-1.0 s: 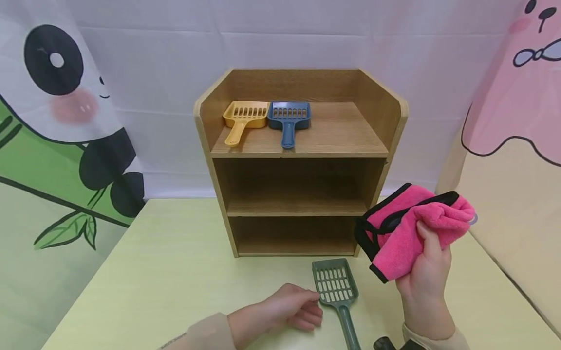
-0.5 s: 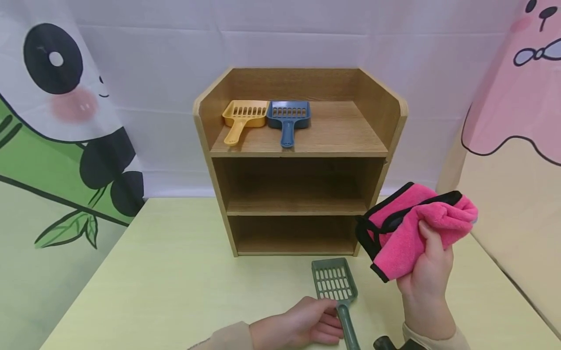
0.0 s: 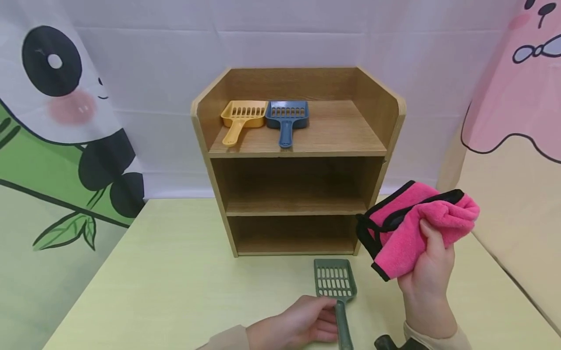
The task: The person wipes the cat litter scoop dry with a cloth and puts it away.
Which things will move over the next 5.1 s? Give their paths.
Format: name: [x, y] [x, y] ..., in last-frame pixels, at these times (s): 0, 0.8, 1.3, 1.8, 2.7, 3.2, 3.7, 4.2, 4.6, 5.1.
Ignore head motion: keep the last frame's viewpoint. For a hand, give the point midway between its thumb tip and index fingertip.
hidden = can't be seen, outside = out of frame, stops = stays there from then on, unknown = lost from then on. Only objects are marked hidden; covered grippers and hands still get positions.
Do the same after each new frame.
green litter scoop: [338, 294] [311, 278] [310, 268] [291, 248] [290, 234] [308, 242] [307, 250] [305, 260] [302, 262] [304, 265]
pink cloth with black trim: [412, 227] [412, 227] [404, 227] [389, 234] [362, 246] [349, 256] [348, 258] [348, 262] stops
left hand: [331, 307] [271, 266] [265, 249] [240, 227] [229, 216] [256, 224] [271, 247] [278, 263] [277, 261] [282, 269]

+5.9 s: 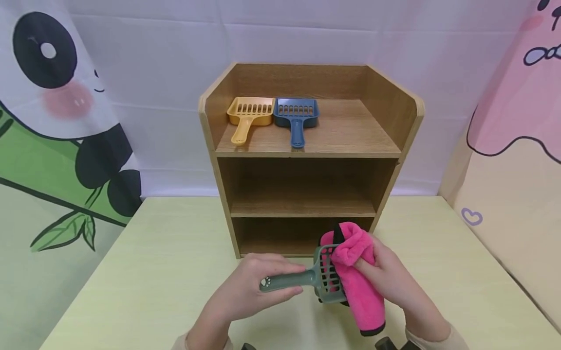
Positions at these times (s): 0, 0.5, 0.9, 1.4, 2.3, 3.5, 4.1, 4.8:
green litter scoop: [317, 276] [310, 277] [310, 284] [309, 293] [308, 296] [317, 295] [315, 283] [314, 274]
pink cloth with black trim: [357, 274] [349, 273] [349, 285] [342, 297] [341, 297] [351, 294] [353, 281] [359, 268]
left hand: [296, 280] [289, 281] [286, 285] [287, 290] [287, 293] [296, 291] [293, 284] [290, 277]
right hand: [336, 245] [335, 249] [327, 259] [317, 272] [311, 275] [321, 271] [329, 258] [345, 241]

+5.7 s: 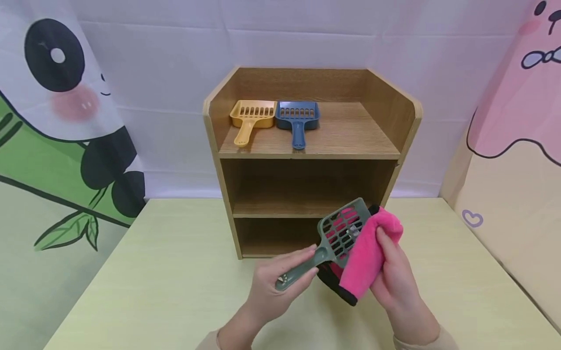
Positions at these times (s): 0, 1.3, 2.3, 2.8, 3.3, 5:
left hand: [307, 264] [318, 272] [319, 273] [322, 277] [322, 276] [290, 259]
right hand: [364, 223] [365, 222] [343, 233] [358, 227] [356, 229] [369, 225]

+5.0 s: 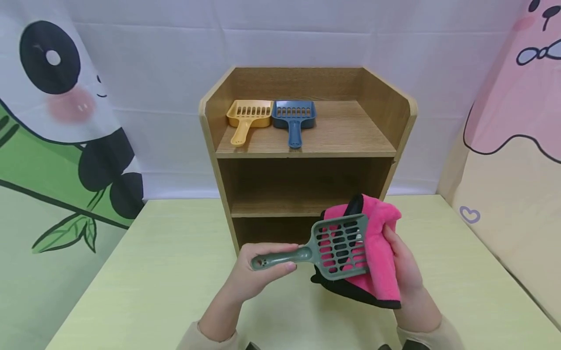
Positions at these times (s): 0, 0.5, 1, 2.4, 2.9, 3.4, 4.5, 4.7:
green litter scoop: [319, 251] [325, 256] [321, 255] [321, 255] [317, 255] [313, 250] [317, 263] [316, 261]
pink cloth with black trim: [372, 253] [380, 261] [373, 260] [373, 259] [364, 253] [382, 238] [344, 257] [343, 258]
left hand: [288, 258] [292, 259] [289, 259] [291, 259] [289, 261] [284, 257] [301, 267] [300, 267]
right hand: [366, 223] [376, 253] [354, 233] [355, 234] [349, 228] [378, 215] [327, 259] [326, 259]

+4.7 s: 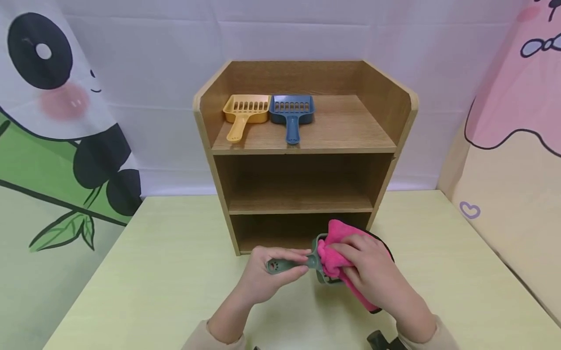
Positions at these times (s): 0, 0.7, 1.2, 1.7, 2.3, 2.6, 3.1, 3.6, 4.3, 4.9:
green litter scoop: [315, 260] [313, 254] [316, 254] [316, 253] [314, 247] [310, 250] [317, 255] [321, 257] [319, 253] [321, 257]
pink cloth with black trim: [342, 256] [355, 255] [357, 255] [358, 253] [364, 238] [332, 252] [336, 252] [343, 251] [349, 246] [340, 251]
left hand: [298, 265] [290, 259] [292, 256] [291, 258] [288, 253] [292, 256] [300, 263] [301, 263] [298, 260] [303, 264]
right hand: [324, 257] [336, 238] [339, 228] [341, 227] [349, 228] [321, 249] [324, 251] [334, 249] [339, 245] [334, 251]

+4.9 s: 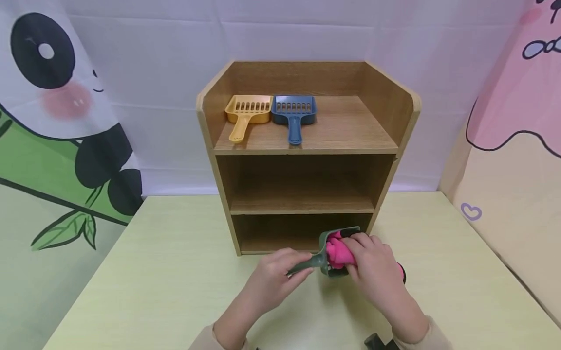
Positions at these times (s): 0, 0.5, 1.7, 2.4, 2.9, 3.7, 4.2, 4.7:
green litter scoop: [323, 258] [321, 254] [318, 252] [306, 234] [323, 184] [344, 144] [359, 145] [366, 140]
pink cloth with black trim: [341, 251] [353, 242] [345, 245] [366, 245] [361, 255] stops
left hand: [305, 264] [301, 260] [297, 259] [273, 245] [286, 197] [327, 159] [360, 177] [369, 175]
right hand: [335, 251] [348, 242] [338, 245] [355, 240] [348, 246] [343, 249] stops

